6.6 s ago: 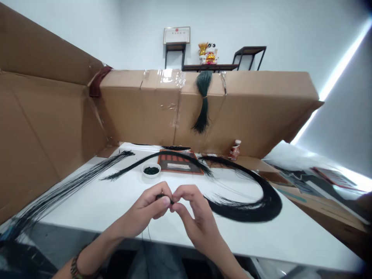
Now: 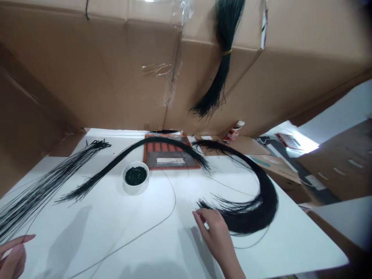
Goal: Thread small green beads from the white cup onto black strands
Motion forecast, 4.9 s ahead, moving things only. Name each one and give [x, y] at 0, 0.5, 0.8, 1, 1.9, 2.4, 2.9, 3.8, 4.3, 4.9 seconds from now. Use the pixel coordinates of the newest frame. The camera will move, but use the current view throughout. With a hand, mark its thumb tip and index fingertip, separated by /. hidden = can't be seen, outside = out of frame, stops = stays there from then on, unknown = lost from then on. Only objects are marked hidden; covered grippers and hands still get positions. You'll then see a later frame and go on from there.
thin black strand: hidden hidden hidden [82, 200] [113, 163] [114, 162] [101, 147] [138, 136] [150, 141] [152, 145]
right hand: [193, 212]/[195, 221] [181, 209]/[181, 216] [193, 177]/[195, 182] [188, 170]/[191, 172] [253, 145]/[256, 146] unknown

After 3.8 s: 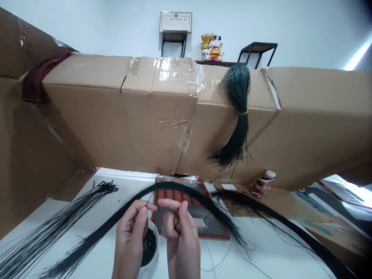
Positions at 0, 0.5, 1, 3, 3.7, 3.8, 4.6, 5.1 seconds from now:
thin black strand: [148, 204] [163, 213] [164, 218] [27, 226] [140, 223] [141, 226] [142, 224] [108, 209]
left hand: [146, 203]/[151, 211] [157, 216]/[161, 234] [159, 220]/[161, 239] [34, 212]/[43, 221] [135, 218]/[137, 235] [137, 219]/[137, 240] [142, 220]/[138, 240] [107, 209]/[104, 211]
right hand: [184, 197]/[161, 200] [172, 204]/[160, 189] [174, 204]/[162, 188] [207, 233]/[205, 221] [147, 222]/[144, 226] [148, 220]/[147, 226] [143, 220]/[144, 230] [145, 235]/[144, 232]

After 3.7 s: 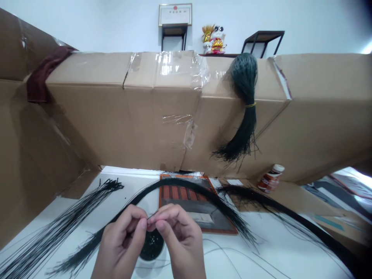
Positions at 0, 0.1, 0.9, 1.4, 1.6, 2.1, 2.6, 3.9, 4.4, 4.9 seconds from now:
thin black strand: [149, 219] [150, 221] [151, 219] [116, 205] [121, 206] [129, 211] [136, 207] [156, 222] [157, 219] [157, 218]
small green beads: hidden hidden hidden hidden hidden hidden [156, 205] [161, 216] [162, 213] [162, 211]
left hand: [144, 214]/[146, 231] [145, 214]/[146, 235] [151, 216]/[147, 235] [115, 205]/[112, 208] [119, 205]/[116, 211] [126, 202]/[126, 214] [134, 204]/[132, 215] [151, 222]/[152, 226] [153, 220]/[154, 225] [152, 218]/[155, 223]
right hand: [156, 217]/[153, 222] [157, 216]/[156, 221] [151, 216]/[152, 225] [153, 231]/[151, 227] [153, 235]/[148, 227] [155, 229]/[150, 226] [152, 203]/[151, 209] [164, 208]/[159, 212] [164, 206]/[159, 209] [163, 206]/[159, 207]

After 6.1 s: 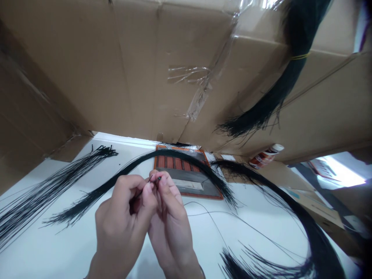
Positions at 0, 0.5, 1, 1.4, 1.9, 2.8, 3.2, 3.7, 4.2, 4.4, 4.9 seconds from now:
thin black strand: [151, 182] [154, 184] [154, 188] [156, 194] [156, 195] [155, 194] [152, 190] [150, 184] [127, 179] [114, 173] [127, 172]
small green beads: [158, 180] [161, 179] [159, 182] [162, 188] [162, 189] [161, 187] [156, 187] hidden hidden hidden hidden
left hand: [145, 182]/[146, 190] [149, 187]/[151, 192] [146, 188]/[149, 196] [146, 193]/[150, 206] [149, 194]/[150, 208] [148, 193]/[149, 207] [145, 189]/[145, 204] [143, 182]/[148, 189] [118, 173]/[121, 184] [111, 169]/[112, 174] [117, 170]/[118, 173]
right hand: [161, 173]/[159, 175] [161, 172]/[159, 176] [162, 174]/[157, 181] [168, 180]/[158, 190] [168, 183]/[158, 193] [165, 181]/[158, 192] [157, 184]/[156, 192] [140, 187]/[152, 192] [152, 180]/[151, 181] [149, 187]/[145, 189] [141, 194]/[138, 197]

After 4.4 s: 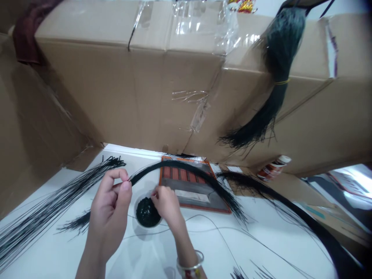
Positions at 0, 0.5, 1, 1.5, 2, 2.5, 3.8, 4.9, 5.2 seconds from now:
thin black strand: [130, 180] [139, 179] [164, 202] [162, 200] [163, 201] [162, 201] [161, 202] [159, 194] [149, 186]
small green beads: hidden hidden [170, 194] [169, 197] [169, 197] [165, 199] [164, 201] hidden hidden
left hand: [128, 176]/[127, 180] [132, 177]/[132, 180] [155, 200]/[155, 206] [152, 201]/[152, 205] [153, 201]/[154, 207] [154, 199]/[154, 206] [154, 199]/[155, 210] [151, 188]/[153, 193] [142, 183]/[142, 188]
right hand: [155, 197]/[152, 198] [147, 204]/[145, 207] [178, 186]/[171, 195] [173, 189]/[168, 197] [174, 190]/[169, 198] [168, 192]/[166, 196] [166, 197]/[166, 199] [146, 200]/[156, 202] [152, 186]/[154, 186]

